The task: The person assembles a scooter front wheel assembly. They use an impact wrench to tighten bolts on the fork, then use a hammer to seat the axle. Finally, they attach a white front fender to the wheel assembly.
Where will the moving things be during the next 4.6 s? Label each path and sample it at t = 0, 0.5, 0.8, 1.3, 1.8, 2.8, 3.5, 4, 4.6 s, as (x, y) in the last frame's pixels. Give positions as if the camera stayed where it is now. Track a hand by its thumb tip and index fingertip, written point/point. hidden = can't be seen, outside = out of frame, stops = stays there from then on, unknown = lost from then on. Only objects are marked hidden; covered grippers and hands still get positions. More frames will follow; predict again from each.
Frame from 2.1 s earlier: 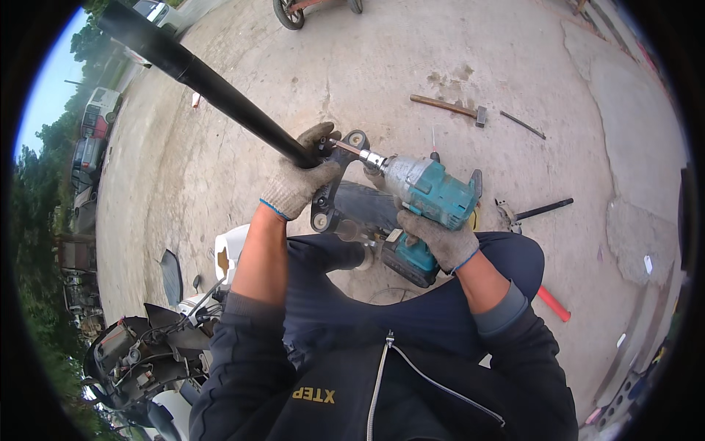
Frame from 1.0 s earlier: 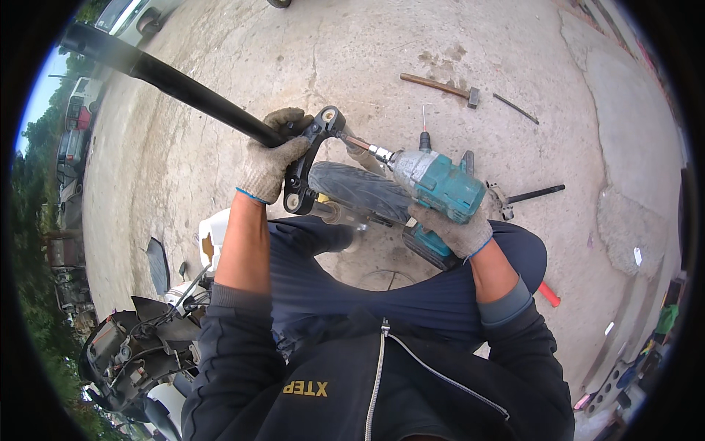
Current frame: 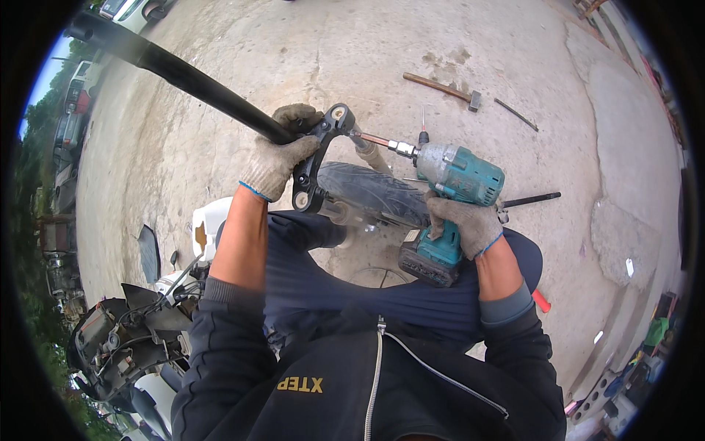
teal cordless impact wrench: (457, 182) (477, 184) (452, 189) (471, 194) (441, 217) (440, 228) (451, 224) (468, 187) (443, 179)
black steering stem with fork clamp: (242, 111) (245, 106) (254, 99) (239, 103) (243, 95) (253, 90) (253, 78) (255, 82) (257, 73)
scooter wheel with fork legs: (372, 195) (378, 195) (374, 195) (375, 197) (361, 187) (367, 186) (369, 181) (378, 187) (368, 185)
left hand: (314, 143)/(311, 111) (319, 135)/(316, 108) (336, 128)/(339, 119) (312, 118)/(317, 121) (309, 110)/(314, 113) (319, 107)/(322, 108) (321, 106)/(317, 97) (325, 114)/(317, 90) (327, 113)/(322, 100)
right hand: (431, 204)/(429, 194) (453, 209)/(447, 184) (428, 216)/(420, 188) (445, 219)/(437, 191) (419, 248)/(415, 224) (422, 254)/(413, 233) (429, 250)/(426, 226) (436, 209)/(435, 179) (413, 201)/(417, 172)

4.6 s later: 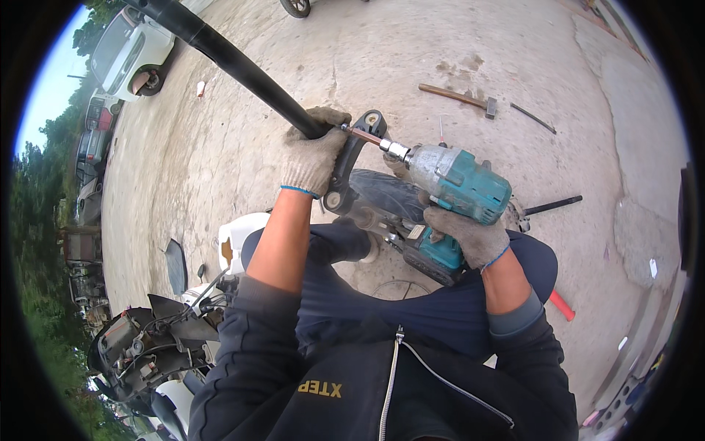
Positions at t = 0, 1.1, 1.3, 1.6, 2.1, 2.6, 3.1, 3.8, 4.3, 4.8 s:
teal cordless impact wrench: (457, 190) (454, 224) (453, 231) (448, 241) (454, 227) (457, 228) (553, 191) (524, 231) (510, 227) (484, 219)
black steering stem with fork clamp: (273, 95) (269, 92) (269, 93) (271, 93) (272, 94) (269, 94) (256, 103) (255, 108) (281, 99) (306, 90)
scooter wheel with fork legs: (386, 198) (386, 187) (388, 188) (392, 191) (387, 188) (387, 189) (407, 202) (401, 192) (392, 203) (373, 202)
handful of small black bolts: hidden hidden hidden hidden hidden hidden hidden (324, 125) (338, 120) (349, 112)
left hand: (343, 130)/(337, 118) (331, 121)/(328, 109) (331, 122)/(327, 110) (332, 122)/(328, 109) (333, 122)/(331, 110) (332, 123)/(331, 112) (322, 126)/(317, 114) (324, 131)/(318, 117) (338, 125)/(333, 116) (338, 127)/(341, 119)
right hand: (428, 212)/(431, 183) (435, 256)/(429, 233) (432, 255)/(431, 234) (432, 259)/(431, 231) (436, 250)/(427, 229) (437, 255)/(433, 230) (527, 205)/(529, 182) (523, 243)/(530, 237) (423, 192)/(428, 167) (397, 150)/(399, 143)

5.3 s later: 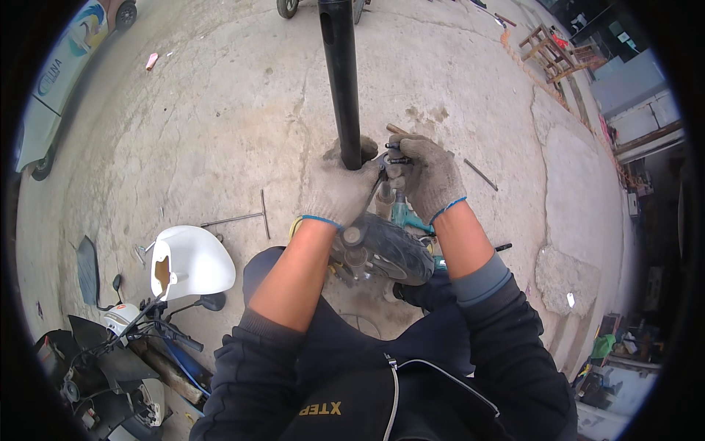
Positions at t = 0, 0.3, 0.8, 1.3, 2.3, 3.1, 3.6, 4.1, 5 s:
black steering stem with fork clamp: (346, 110) (350, 112) (303, 123) (290, 130) (276, 114) (249, 121) (272, 119) (310, 114) (353, 119)
scooter wheel with fork legs: (388, 249) (391, 249) (387, 245) (388, 240) (399, 224) (378, 242) (383, 214) (394, 244) (392, 246)
wooden-handled hammer: (397, 130) (397, 130) (397, 130) (397, 130) (397, 130) (433, 121) (448, 131) (508, 208) (418, 262)
handful of small black bolts: (394, 152) (389, 121) (356, 146) (342, 153) hidden hidden (434, 188) stops
left hand: (373, 161)/(367, 151) (381, 165)/(372, 150) (278, 121)/(331, 132) (303, 116)/(354, 134) (267, 110)/(320, 129) (255, 142)/(262, 140) (301, 135)/(307, 141) (337, 127)/(345, 152) (389, 81)/(374, 119)
right hand: (407, 142)/(392, 141) (401, 115)/(386, 111) (371, 136)/(357, 132) (348, 118)/(336, 142) (415, 185)/(411, 182) (421, 152)/(423, 154) (446, 173)/(446, 173) (466, 252)/(457, 234) (380, 293)/(377, 280)

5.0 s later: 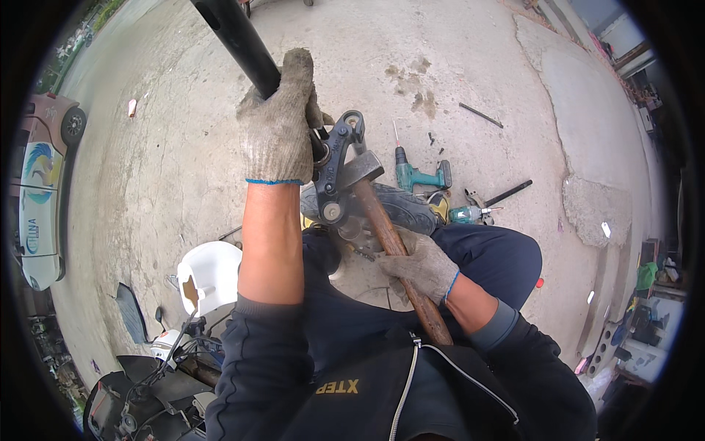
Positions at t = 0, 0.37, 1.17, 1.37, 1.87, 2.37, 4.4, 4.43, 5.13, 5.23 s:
black steering stem with fork clamp: (281, 99) (285, 105) (251, 122) (205, 119) (201, 163) (235, 151) (415, 103) (412, 101) (387, 100) (395, 103)
wooden-handled hammer: (382, 223) (384, 237) (381, 249) (382, 245) (377, 245) (385, 247) (433, 159) (432, 158) (433, 164) (445, 119)
left hand: (299, 49)/(305, 90) (292, 40)/(303, 83) (191, 85)/(230, 96) (137, 121)/(159, 96) (136, 137)/(154, 115) (191, 117)/(207, 94) (420, 190)/(365, 160) (418, 188)/(363, 160) (398, 180)/(364, 172) (405, 187)/(373, 175)
right hand: (379, 262)/(376, 250) (376, 273)/(373, 254) (385, 279)/(377, 269) (389, 277)/(381, 268) (388, 276)/(377, 265) (391, 276)/(378, 263) (466, 175)/(426, 111) (466, 174)/(427, 110) (471, 169)/(430, 106) (473, 135)/(437, 59)

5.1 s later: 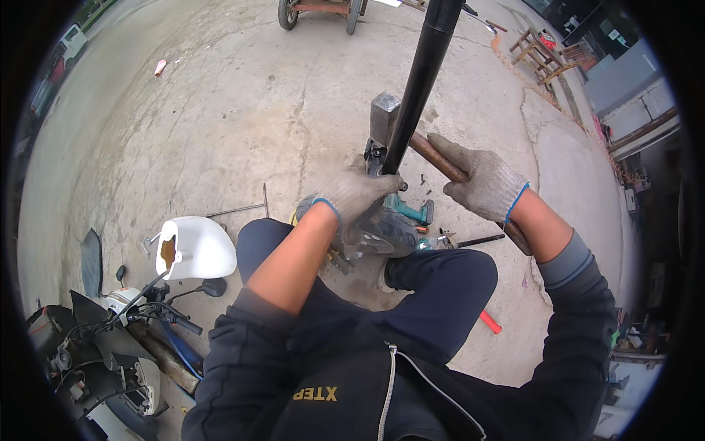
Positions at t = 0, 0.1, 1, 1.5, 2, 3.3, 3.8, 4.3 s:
black steering stem with fork clamp: (407, 123) (412, 128) (363, 133) (312, 118) (320, 110) (374, 139) (370, 139) (389, 134)
scooter wheel with fork legs: (372, 232) (372, 232) (370, 233) (352, 221) (360, 241) (372, 256) (369, 253) (362, 245)
wooden-handled hammer: (437, 160) (452, 131) (431, 232) (410, 205) (453, 206) (474, 243) (617, 211) (463, 240)
left hand: (402, 182)/(371, 177) (405, 189)/(378, 180) (380, 197)/(389, 170) (367, 162)/(360, 161) (370, 168)/(358, 144) (392, 197)/(380, 187) (386, 196)/(376, 182) (389, 188)/(377, 178)
right hand: (458, 184)/(437, 134) (465, 158)/(452, 101) (410, 238)/(413, 234) (393, 212)/(400, 212) (432, 215)/(440, 198) (478, 260)/(482, 202) (566, 216)/(610, 166) (459, 268)/(465, 215)

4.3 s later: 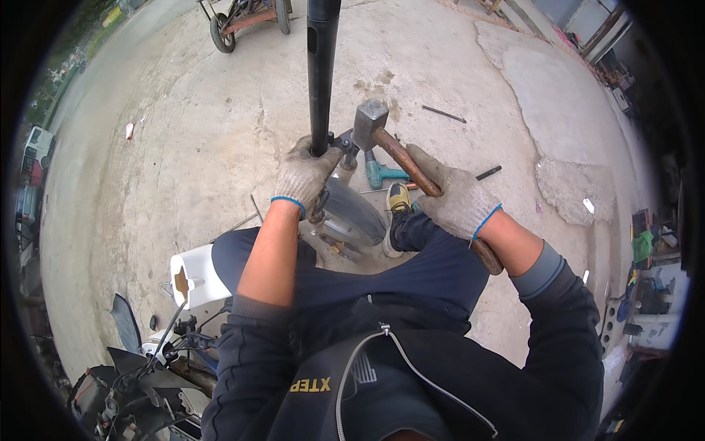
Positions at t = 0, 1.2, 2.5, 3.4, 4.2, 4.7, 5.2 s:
black steering stem with fork clamp: (319, 101) (274, 110) (253, 101) (208, 153) (219, 200) (216, 189) (208, 161)
scooter wheel with fork legs: (347, 216) (307, 206) (333, 200) (340, 188) (313, 213) (306, 207) (299, 201)
wooden-handled hammer: (410, 165) (359, 141) (506, 207) (459, 326) hidden hidden hidden
left hand: (336, 149)/(327, 145) (283, 76)/(278, 67) (290, 134)/(276, 122) (261, 158)/(253, 158) (222, 190)/(213, 205) (214, 178)/(214, 200) (207, 154)/(203, 179)
right hand: (430, 199)/(418, 145) (391, 168)/(373, 120) (508, 230)/(511, 197) (454, 234)/(454, 236) (396, 153)/(408, 148) (397, 143)/(398, 141) (393, 144)/(394, 142)

